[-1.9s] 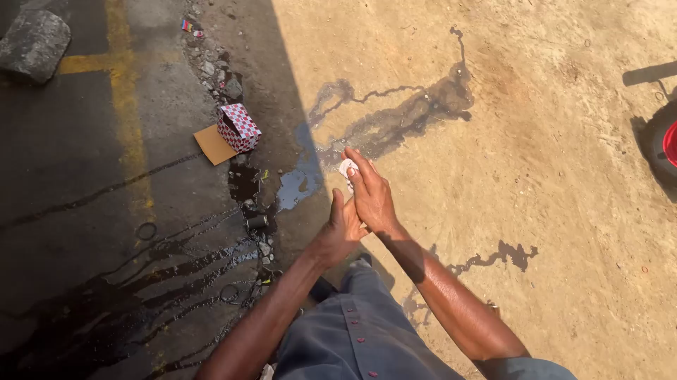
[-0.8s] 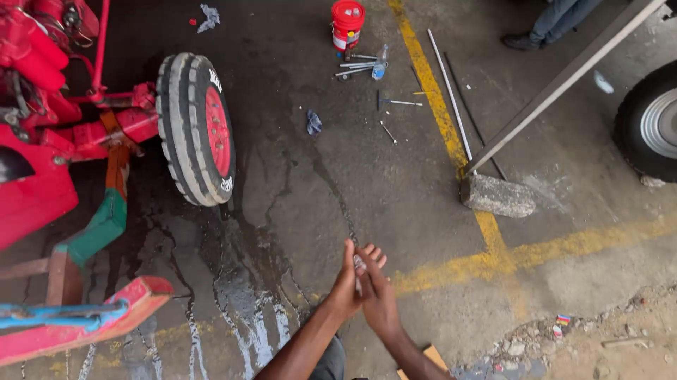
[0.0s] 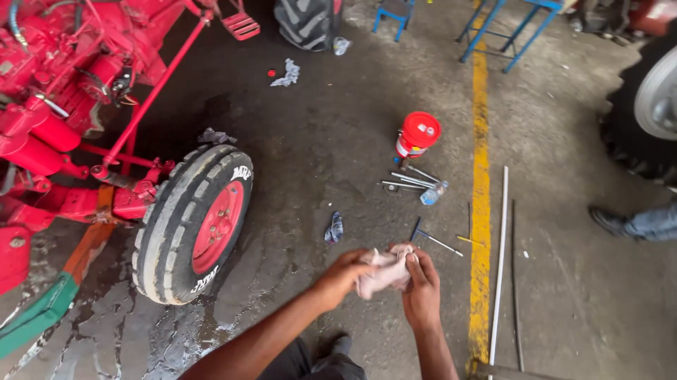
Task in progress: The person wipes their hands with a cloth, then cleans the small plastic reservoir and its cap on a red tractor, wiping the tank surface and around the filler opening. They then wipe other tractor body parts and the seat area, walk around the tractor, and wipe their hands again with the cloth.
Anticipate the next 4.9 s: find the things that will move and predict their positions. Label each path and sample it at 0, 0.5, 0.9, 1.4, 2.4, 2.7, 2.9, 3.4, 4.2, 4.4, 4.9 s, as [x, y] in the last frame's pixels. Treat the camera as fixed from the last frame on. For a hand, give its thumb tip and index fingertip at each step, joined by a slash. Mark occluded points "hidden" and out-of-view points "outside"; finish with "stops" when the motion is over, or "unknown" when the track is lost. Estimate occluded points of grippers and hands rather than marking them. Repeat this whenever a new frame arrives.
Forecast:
pale pink cloth: [383, 271] [326, 125] [320, 51] outside outside outside outside outside outside outside outside
left hand: [372, 269]/[381, 261] [322, 105]/[327, 112] [314, 35]/[317, 44] outside outside outside outside outside outside outside outside
right hand: [412, 257]/[403, 246] [344, 115]/[343, 99] [334, 36]/[327, 38] outside outside outside outside outside outside outside outside

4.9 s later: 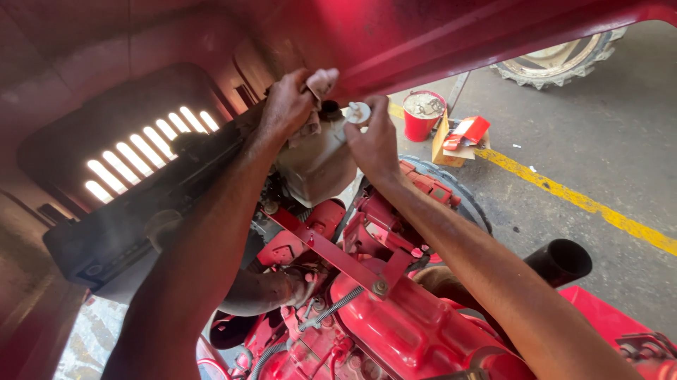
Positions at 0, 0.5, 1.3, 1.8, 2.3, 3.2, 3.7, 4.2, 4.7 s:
pale pink cloth: [315, 97] [300, 126] [289, 105] [300, 120] [311, 122] [328, 109] [298, 89] [332, 104] [266, 113]
small white reservoir cap: [358, 112] [340, 118] [342, 121] [337, 121] [342, 120] [350, 117] [345, 118] stops
left hand: [318, 86]/[315, 81] [328, 99]/[334, 92] [280, 94]/[287, 88] [322, 102]/[319, 100] [325, 103]/[328, 100] [322, 108]/[316, 111] [296, 64]/[289, 70] [320, 101]/[327, 97] [277, 98]/[281, 86]
right hand: [350, 121]/[364, 105] [336, 130]/[347, 112] [336, 128]/[348, 114] [332, 132]/[345, 114] [333, 132]/[345, 113] [329, 124]/[342, 117] [329, 128]/[339, 115] stops

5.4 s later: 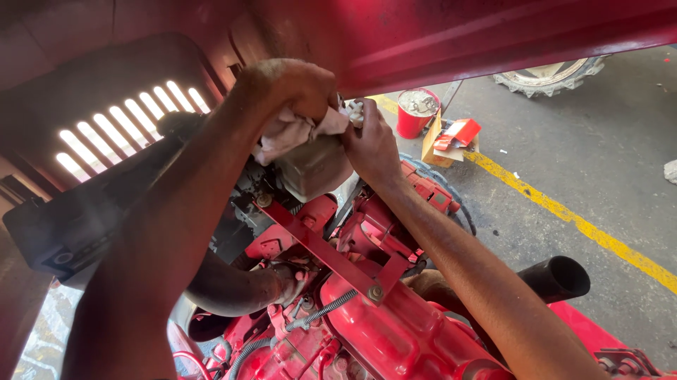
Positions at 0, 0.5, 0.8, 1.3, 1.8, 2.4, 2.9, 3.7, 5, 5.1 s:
pale pink cloth: [294, 131] [325, 114] [311, 65] [343, 95] [307, 97] [317, 90] [258, 84] [299, 136] [300, 130] [303, 131]
small white reservoir cap: [353, 112] [352, 113] [353, 112] [352, 114] [351, 112] [351, 114] [353, 116] [355, 120] [368, 112] [371, 112]
left hand: [318, 113]/[312, 106] [314, 114]/[312, 112] [306, 66]/[302, 64] [343, 89]/[347, 83] [341, 83]/[337, 80] [342, 69]/[330, 71] [238, 16]/[240, 31] [375, 101]/[347, 109] [359, 93]/[347, 115] [358, 93]/[352, 114]
right hand: [344, 119]/[358, 105] [346, 120]/[357, 103] [347, 121]/[358, 104] [342, 124]/[357, 106] [342, 125]/[354, 103] [342, 123]/[355, 100] [345, 123]/[356, 105] [344, 123]/[354, 100] [358, 116]/[369, 103] [361, 117]/[373, 100]

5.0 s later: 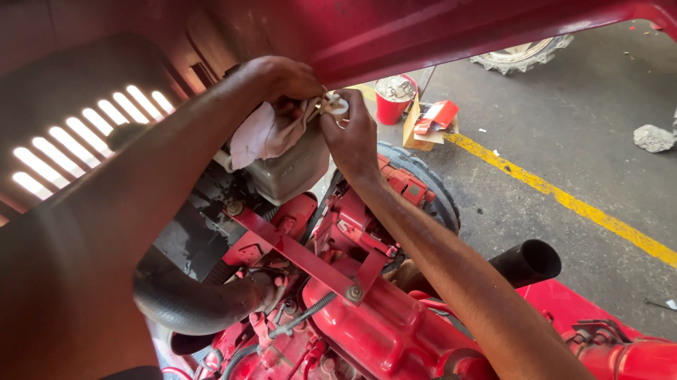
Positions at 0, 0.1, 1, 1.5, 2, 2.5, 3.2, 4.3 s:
pale pink cloth: [270, 129] [273, 130] [275, 135] [272, 130] [258, 98] [256, 70] [314, 99] [284, 108]
left hand: [325, 85]/[316, 109] [325, 85]/[321, 107] [320, 94]/[316, 108] [317, 96]/[301, 109] [248, 16]/[274, 30] [228, 38]/[238, 30] [327, 83]/[307, 65] [342, 87]/[320, 99]

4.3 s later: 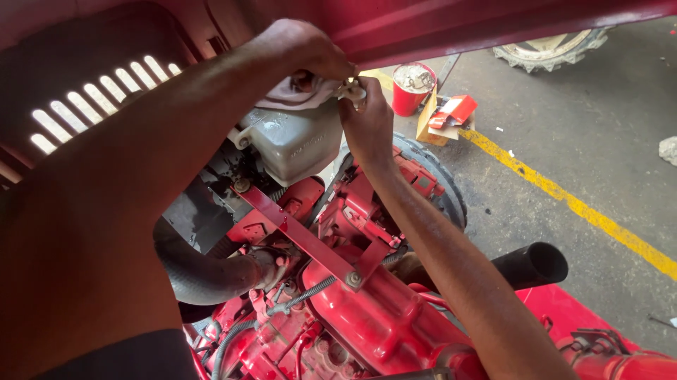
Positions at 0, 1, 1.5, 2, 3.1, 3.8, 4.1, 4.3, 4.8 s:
pale pink cloth: [299, 95] [323, 100] [318, 106] [308, 63] [238, 69] [294, 105] [291, 101] [272, 79] [304, 104]
left hand: [360, 78]/[337, 89] [352, 62]/[331, 75] [340, 47]/[338, 84] [318, 19]/[308, 43] [249, 35]/[241, 37] [323, 60]/[318, 54] [318, 67]/[326, 56] [314, 58]/[323, 49] [314, 75]/[323, 60]

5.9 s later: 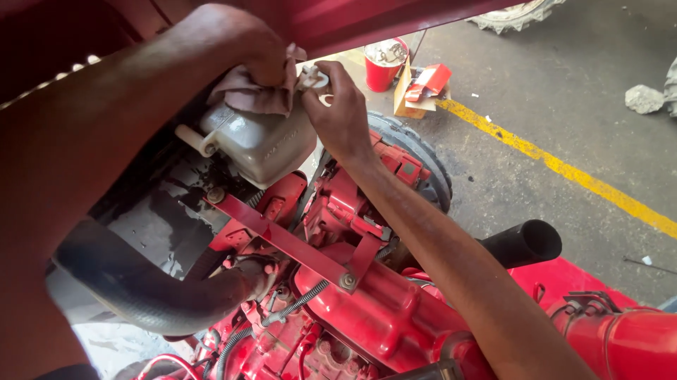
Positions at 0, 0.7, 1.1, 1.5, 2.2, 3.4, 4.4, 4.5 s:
pale pink cloth: [262, 91] [265, 89] [268, 86] [270, 85] [288, 81] [288, 82] [288, 81] [286, 76]
left hand: [285, 80]/[273, 82] [285, 80]/[276, 54] [281, 85]/[276, 79] [282, 73]/[273, 82] [277, 77]/[273, 102] [277, 99]/[259, 93] [284, 80]/[281, 94] [278, 70]/[287, 87]
right hand: [307, 89]/[315, 65] [312, 86]/[320, 65] [307, 86]/[316, 65] [308, 87]/[315, 65] [300, 92]/[310, 75] [306, 96]/[309, 81] [303, 89]/[310, 76] [305, 88]/[311, 72]

